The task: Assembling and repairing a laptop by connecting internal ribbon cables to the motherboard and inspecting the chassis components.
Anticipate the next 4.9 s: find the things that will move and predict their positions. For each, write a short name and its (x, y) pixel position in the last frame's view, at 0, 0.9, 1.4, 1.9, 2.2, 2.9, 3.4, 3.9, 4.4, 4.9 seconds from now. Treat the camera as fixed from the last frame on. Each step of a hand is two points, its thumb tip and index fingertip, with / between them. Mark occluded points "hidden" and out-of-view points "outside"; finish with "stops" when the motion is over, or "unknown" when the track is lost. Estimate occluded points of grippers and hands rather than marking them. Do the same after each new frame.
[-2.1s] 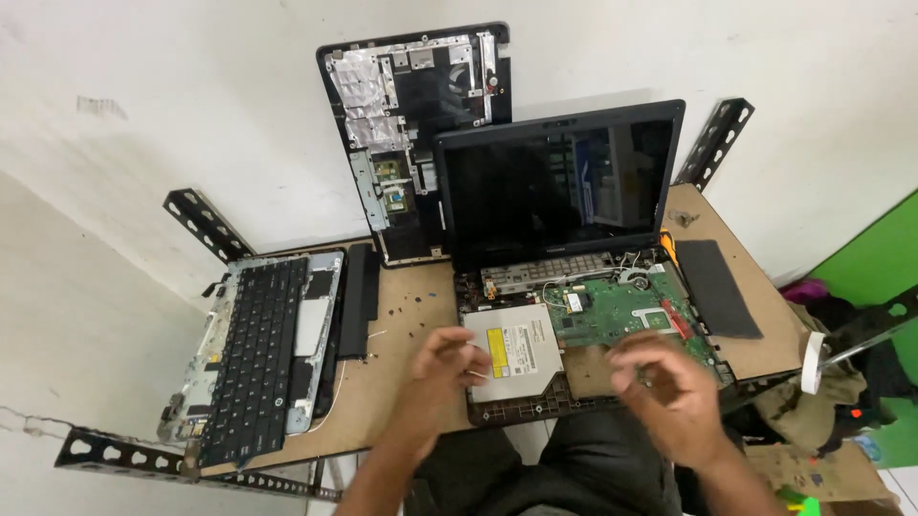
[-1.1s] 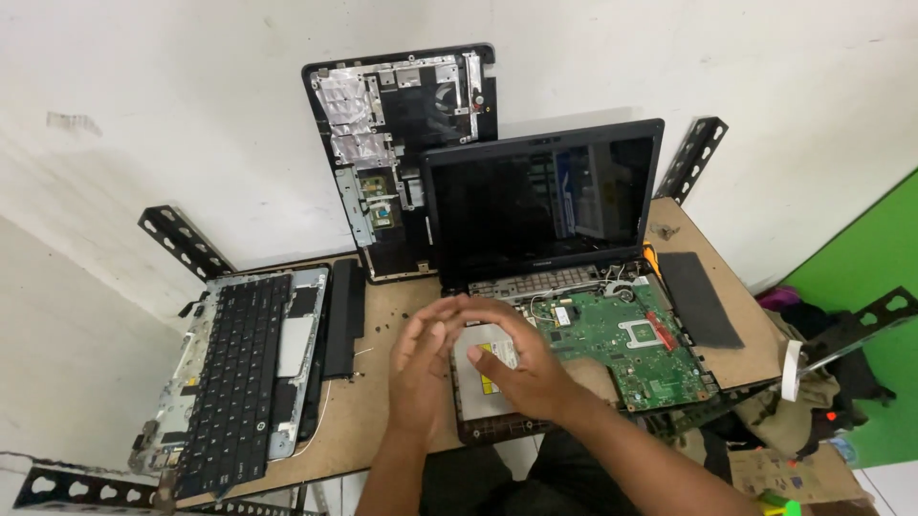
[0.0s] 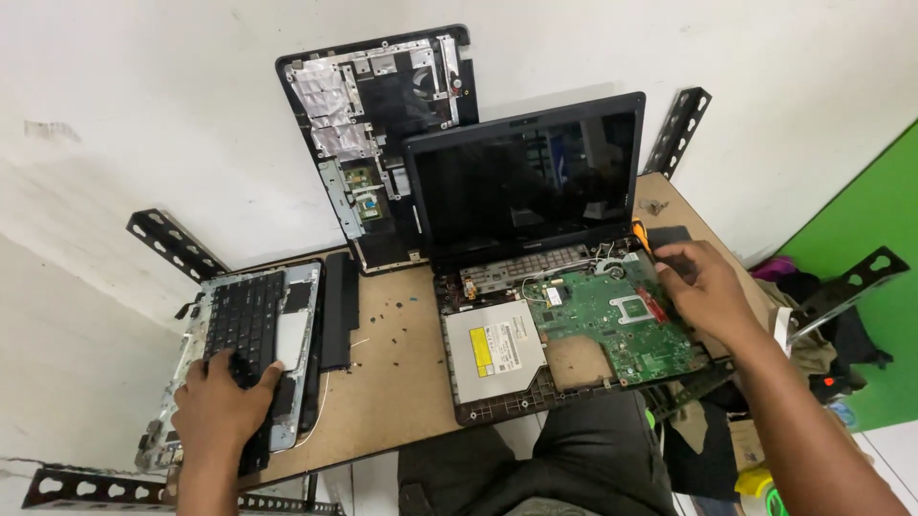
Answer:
black laptop palmrest cover with metal shielding: (383, 148) (383, 148) (381, 156) (357, 145) (329, 130) (323, 194) (457, 204) (498, 299) (501, 307) (526, 327)
dark gray cleaning cloth: (674, 248) (674, 248) (674, 248) (674, 248) (681, 270) (709, 262) (585, 302) (550, 257) (453, 305) (453, 274)
left hand: (277, 362)/(227, 351) (338, 213)/(301, 212) (335, 200)/(339, 206) (310, 199)/(306, 203) (285, 204)/(277, 204) (254, 311)/(225, 303) (341, 239)/(339, 222) (435, 295)/(394, 310) (461, 314)/(455, 295) (473, 334)/(461, 315)
right hand: (661, 265)/(656, 254) (562, 305)/(547, 287) (644, 298)/(627, 273) (708, 259)/(701, 251) (684, 275)/(689, 257) (691, 252)/(688, 238) (568, 272)/(570, 261) (563, 260)/(567, 253) (501, 308)/(484, 295) (482, 286)/(470, 272)

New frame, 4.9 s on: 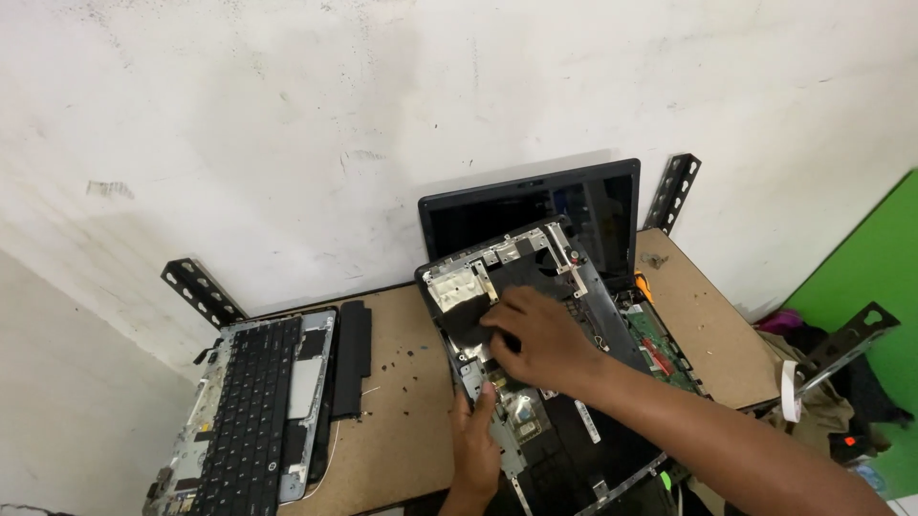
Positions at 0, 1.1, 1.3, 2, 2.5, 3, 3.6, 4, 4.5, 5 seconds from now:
black laptop palmrest cover with metal shielding: (536, 376) (496, 365) (475, 362) (460, 361) (506, 359) (532, 388) (549, 396) (547, 385) (541, 381) (532, 376)
dark gray cleaning cloth: (473, 322) (519, 361) (526, 386) (552, 386) (556, 299) (442, 332) (500, 265) (535, 261) (564, 267) (583, 298)
left hand: (485, 382)/(472, 364) (451, 418)/(428, 394) (435, 397)/(416, 402) (431, 385)/(386, 415) (455, 384)/(418, 394) (494, 390)/(459, 366) (493, 399)/(447, 394) (493, 399)/(447, 405) (478, 397)/(432, 401) (468, 387)/(423, 384)
right hand: (494, 335)/(483, 322) (540, 366)/(520, 351) (553, 392)/(529, 378) (552, 394)/(582, 407) (589, 300)/(562, 281) (448, 358)/(440, 329) (505, 267)/(513, 267) (543, 263)/(552, 264) (575, 279)/(570, 274) (597, 306)/(581, 289)

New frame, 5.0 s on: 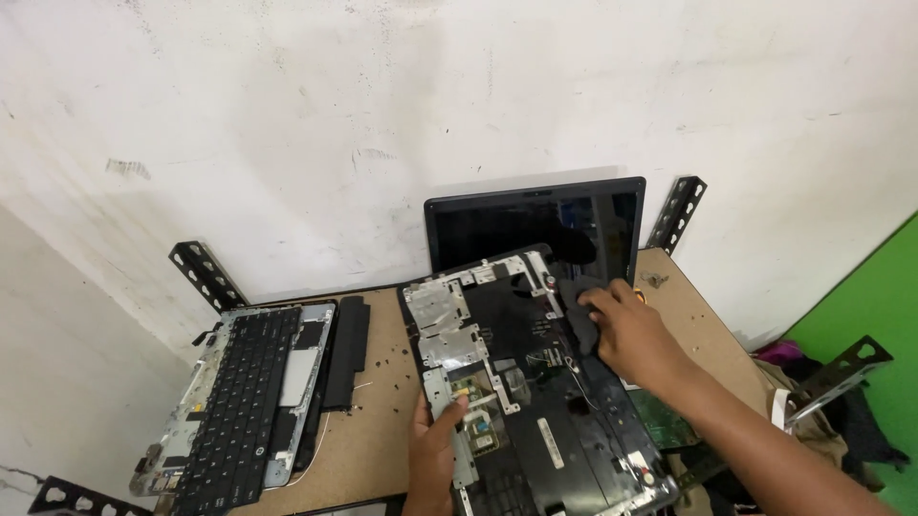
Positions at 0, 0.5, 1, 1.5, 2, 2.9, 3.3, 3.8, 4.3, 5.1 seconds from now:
black laptop palmrest cover with metal shielding: (525, 384) (507, 381) (466, 359) (460, 360) (452, 351) (458, 358) (453, 363) (455, 357) (439, 359) (461, 361)
dark gray cleaning cloth: (581, 310) (587, 329) (565, 355) (611, 329) (568, 367) (577, 393) (541, 438) (506, 478) (520, 434) (502, 436)
left hand: (461, 389)/(417, 384) (457, 395)/(441, 376) (431, 387)/(377, 384) (423, 388)/(370, 384) (421, 388)/(371, 391) (418, 394)/(398, 377) (416, 392)/(394, 377) (424, 391)/(397, 372) (416, 403)/(405, 397) (433, 411)/(435, 406)
right hand: (595, 320)/(580, 302) (598, 350)/(587, 327) (582, 375)/(573, 364) (618, 348)/(618, 318) (560, 376)/(563, 367) (570, 401)/(567, 378) (529, 446)/(526, 425) (498, 476)/(499, 469) (517, 447)/(516, 433) (501, 448)/(493, 436)

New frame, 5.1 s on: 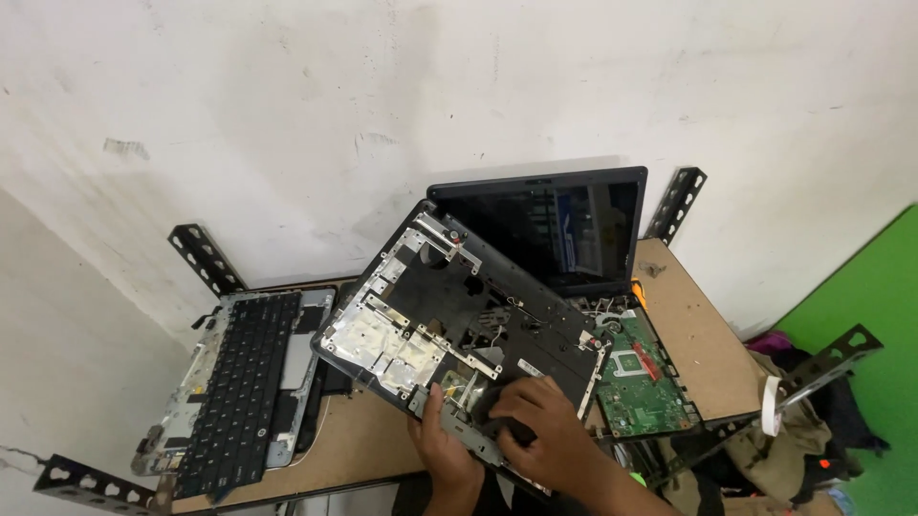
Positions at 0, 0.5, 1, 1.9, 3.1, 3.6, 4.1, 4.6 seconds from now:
black laptop palmrest cover with metal shielding: (459, 344) (453, 347) (430, 329) (446, 337) (469, 352) (469, 352) (488, 356) (492, 363)
dark gray cleaning cloth: (501, 416) (503, 402) (526, 376) (471, 378) (472, 364) (466, 356) (430, 345) (427, 313)
left hand: (432, 393)/(433, 388) (425, 394)/(423, 386) (402, 393)/(406, 378) (439, 394)/(427, 378) (467, 405)/(446, 384) (457, 398)/(436, 375) (489, 392)/(458, 353) (491, 395)/(450, 363)
right hand: (500, 427)/(492, 416) (499, 412)/(492, 405) (520, 373)/(520, 354) (472, 382)/(463, 373) (489, 350)/(460, 338) (470, 348)/(458, 335) (424, 347)/(407, 335) (415, 318)/(425, 298)

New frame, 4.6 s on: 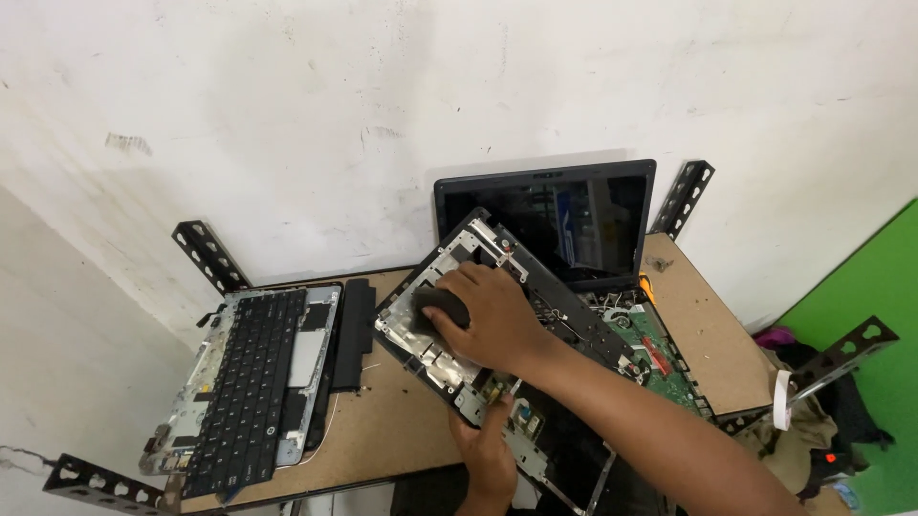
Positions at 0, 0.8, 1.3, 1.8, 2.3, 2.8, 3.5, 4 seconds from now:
dark gray cleaning cloth: (439, 307) (449, 302) (449, 303) (458, 308) (493, 328) (523, 394) (558, 392) (549, 401)
left hand: (503, 390)/(461, 358) (508, 395)/(462, 370) (510, 398)/(479, 375) (510, 396)/(465, 372) (490, 382)/(471, 376) (476, 380)/(469, 379) (477, 383)/(472, 379) (478, 389)/(476, 384)
right hand: (427, 312)/(436, 292) (439, 302)/(446, 291) (438, 304)/(442, 288) (452, 304)/(452, 297) (482, 329)/(485, 322) (509, 406)/(516, 393) (540, 394)/(537, 389) (547, 393)/(546, 404)

